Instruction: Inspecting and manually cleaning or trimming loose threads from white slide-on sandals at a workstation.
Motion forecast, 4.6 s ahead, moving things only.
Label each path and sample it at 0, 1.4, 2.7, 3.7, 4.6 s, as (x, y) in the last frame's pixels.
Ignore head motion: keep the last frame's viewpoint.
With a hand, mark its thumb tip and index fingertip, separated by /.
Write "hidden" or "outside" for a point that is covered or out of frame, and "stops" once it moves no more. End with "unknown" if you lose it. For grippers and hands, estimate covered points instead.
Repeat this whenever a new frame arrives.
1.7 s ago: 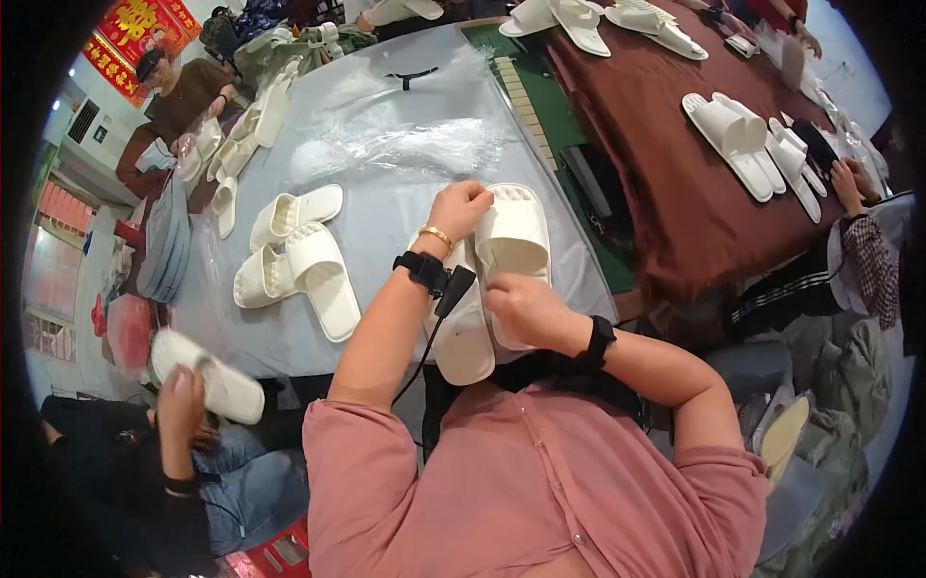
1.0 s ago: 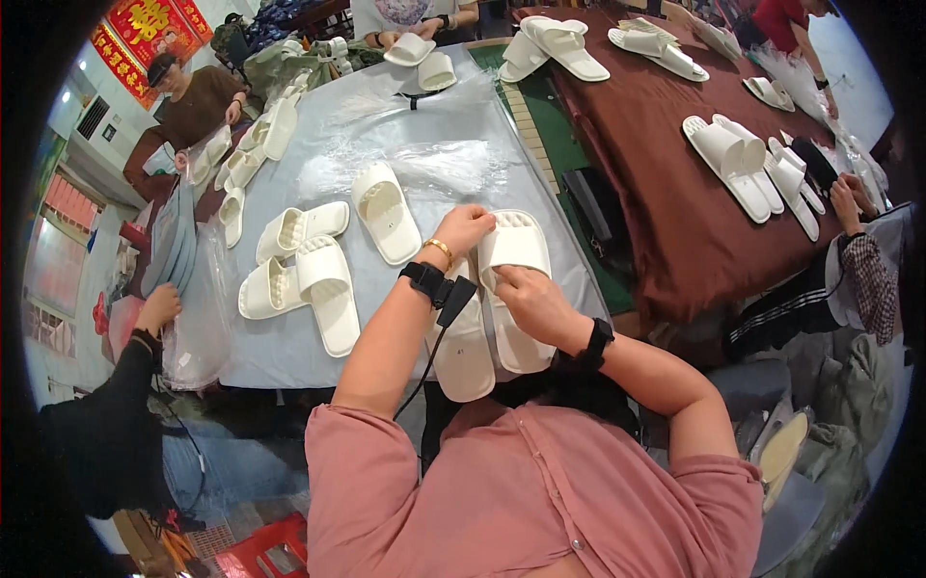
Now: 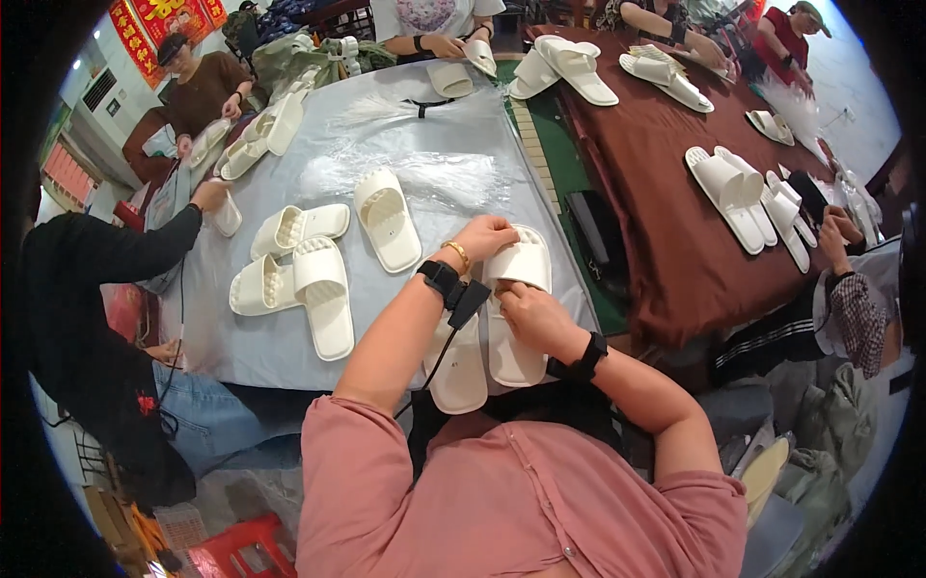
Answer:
white slide sandal: (456, 354) (456, 354) (456, 354) (439, 333) (225, 291)
white slide sandal: (518, 303) (509, 321) (506, 330) (499, 310) (209, 249)
left hand: (516, 233)/(514, 240) (468, 232)/(476, 237) (470, 236)/(468, 247) (438, 213)/(436, 222) (331, 267)/(332, 289)
right hand: (511, 311)/(508, 303) (491, 240)/(487, 233) (483, 244)/(483, 241) (524, 220)/(514, 216) (527, 259)/(519, 256)

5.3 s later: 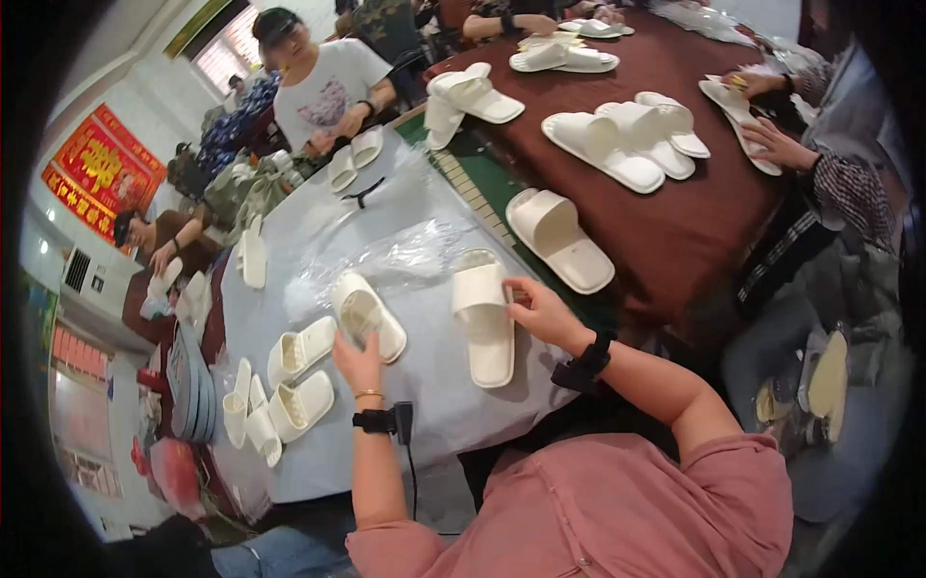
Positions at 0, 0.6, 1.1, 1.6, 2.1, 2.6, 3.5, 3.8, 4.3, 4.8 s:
white slide sandal: (369, 316) (368, 315) (367, 316) (378, 344) (446, 365) (447, 377) (451, 350) stops
white slide sandal: (600, 150) (597, 148) (577, 173) stops
white slide sandal: (648, 137) (648, 137) (625, 150) (633, 135) (463, 174) (329, 426) stops
white slide sandal: (674, 123) (674, 123) (674, 123) (667, 116) (480, 133) (332, 351) stops
left hand: (374, 333)/(352, 325) (359, 323)/(346, 325) (349, 324)/(345, 332) (362, 351)/(362, 354) (431, 377)/(423, 371) (431, 381)/(420, 376) (467, 355)/(444, 330) (452, 305)/(426, 279) (442, 278)/(425, 260) (462, 289)/(460, 275)
right hand: (508, 308)/(506, 281) (616, 151)/(617, 142) (617, 153)/(617, 147) (643, 137)/(648, 138) (526, 179)/(512, 157) (378, 331)/(372, 319) (456, 250)/(457, 249) (493, 271)/(495, 273) (611, 255)/(612, 259) (643, 311)/(634, 319)

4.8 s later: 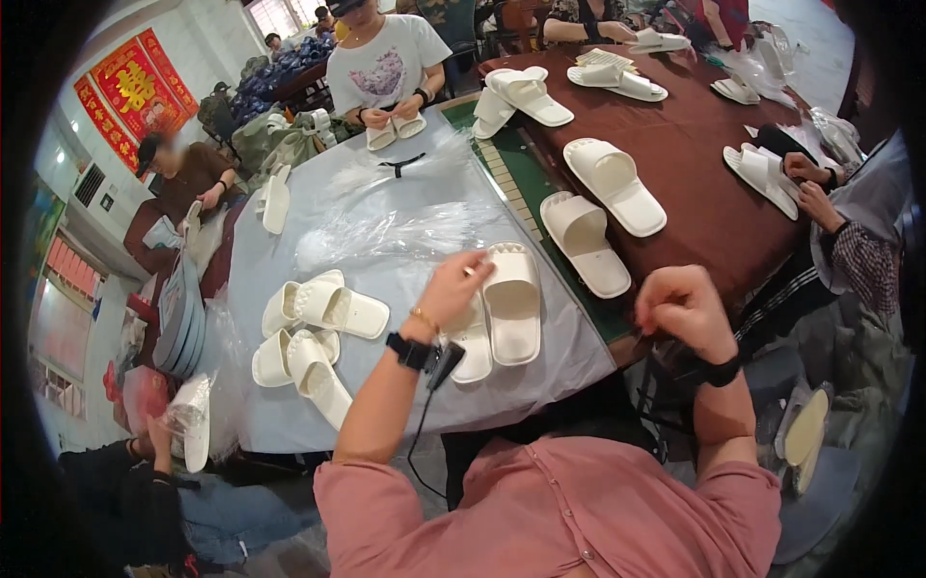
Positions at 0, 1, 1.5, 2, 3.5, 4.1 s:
white slide sandal: (512, 303) (512, 303) (512, 303) (512, 303) (534, 313) (532, 324)
white slide sandal: (464, 325) (461, 320) (489, 354) (486, 352) (503, 365) (503, 365)
left hand: (488, 269)/(487, 256) (440, 279)/(431, 269) (456, 313)/(451, 319) (453, 288)/(459, 292) (514, 280)/(515, 286) (484, 283)/(491, 283)
right hand: (661, 314)/(652, 319) (504, 361)/(497, 372) (470, 341)/(464, 345) (485, 348)/(473, 350) (525, 324)/(525, 335) (505, 288)/(504, 267)

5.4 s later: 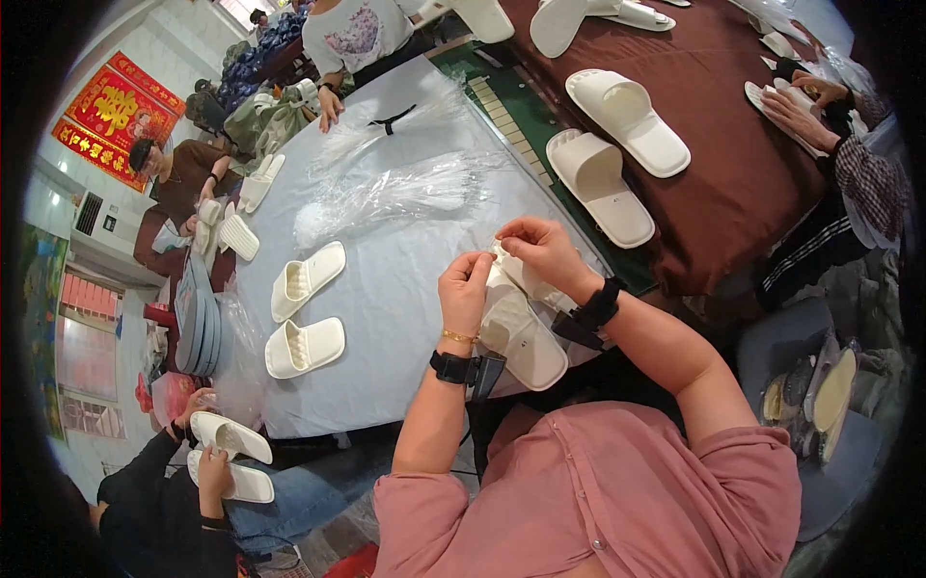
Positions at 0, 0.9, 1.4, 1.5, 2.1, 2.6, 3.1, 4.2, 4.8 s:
white slide sandal: (541, 285) (547, 286) (553, 286) (543, 284) (303, 285) (316, 278) stops
white slide sandal: (519, 332) (521, 334) (516, 328) (501, 330) (298, 338) (303, 328) stops
white slide sandal: (599, 186) (599, 186) (599, 186) (599, 186) (599, 187) (507, 268) (473, 339) (463, 321) (450, 332)
white slide sandal: (627, 121) (627, 121) (627, 121) (627, 121) (623, 114) (552, 203) (516, 276) (494, 288) (494, 288)
nested pair of white sandals: (786, 116) (786, 116) (786, 116) (786, 116) (786, 116) (786, 116) (786, 116) (646, 105) (666, 124)
left hand: (484, 256)/(491, 256) (488, 257)/(494, 258) (481, 261)/(484, 269) (439, 263)/(446, 270) (285, 296)/(262, 286) (460, 318)/(423, 284) (462, 330)/(438, 301) (469, 327)/(431, 300) (428, 266)/(402, 237)
right hand: (505, 242)/(499, 239) (503, 251)/(499, 248) (498, 261)/(497, 257) (512, 237)/(512, 230) (600, 137)/(599, 129) (523, 225)/(525, 224) (502, 264)/(496, 222) (651, 163)/(667, 109) (493, 194)/(495, 193)

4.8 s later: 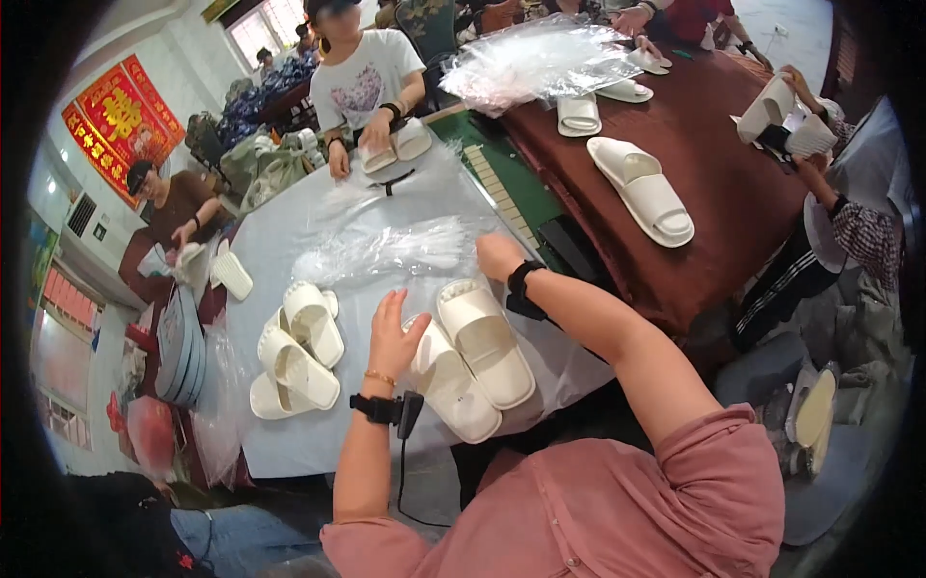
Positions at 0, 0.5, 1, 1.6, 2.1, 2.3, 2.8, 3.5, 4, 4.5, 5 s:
left hand: (424, 318)/(401, 290) (437, 286)/(421, 255) (434, 281)/(418, 255) (545, 404)/(550, 380) (452, 409)/(466, 404) (426, 406)/(428, 391) (388, 357)/(389, 356) (372, 319)/(377, 327) (432, 291)/(438, 297) (463, 281)/(452, 294) (466, 289)/(460, 288)
right hand: (483, 255)/(485, 255) (485, 263)/(485, 264) (635, 326)/(630, 325) (624, 397)/(629, 390) (503, 431)/(505, 432) (515, 411)/(523, 414) (456, 372)/(468, 377) (477, 373)/(480, 372) (485, 394)/(484, 390) (488, 352)/(486, 352) (489, 304)/(483, 292)

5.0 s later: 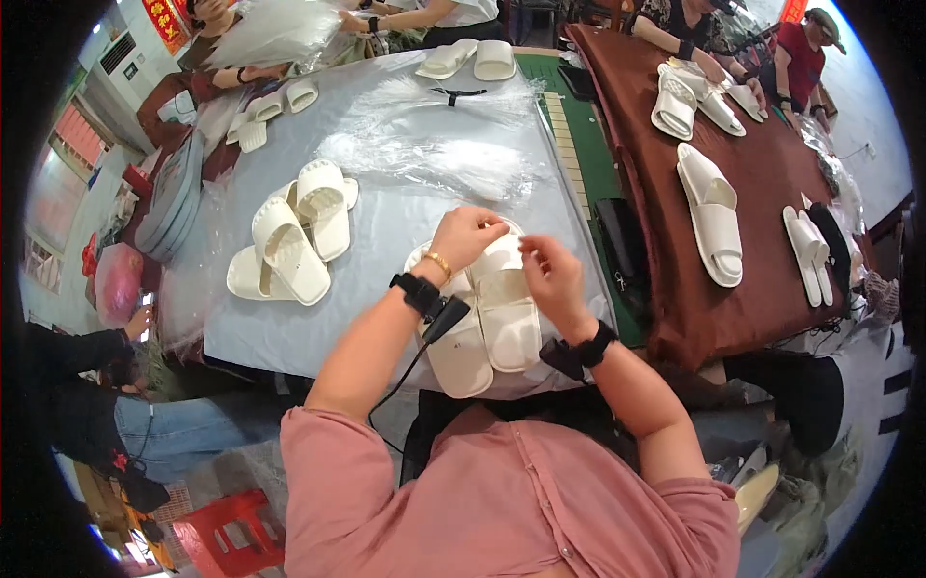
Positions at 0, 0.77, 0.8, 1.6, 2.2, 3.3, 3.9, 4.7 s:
white slide sandal: (454, 335) (454, 335) (454, 335) (454, 335) (454, 335) (454, 335) (405, 312) hidden
white slide sandal: (506, 296) (508, 297) (508, 298) (509, 297) (510, 301) (509, 299) (444, 272) hidden
nested pair of white sandals: (710, 212) (710, 212) (710, 212) (710, 212) (710, 212) (710, 212) (710, 212) (656, 233)
left hand: (506, 231)/(497, 227) (497, 237)/(497, 230) (495, 233)/(495, 224) (481, 221)/(490, 209) (485, 222)/(492, 209) (487, 252)/(487, 254) (341, 182)/(343, 183) (499, 343)/(497, 288)
right hand: (527, 257)/(525, 242) (509, 231)/(506, 230) (510, 229)/(507, 228) (492, 249)/(490, 242) (493, 250)/(490, 244) (499, 250)/(499, 250) (650, 217)/(651, 201) (637, 227)/(650, 229)

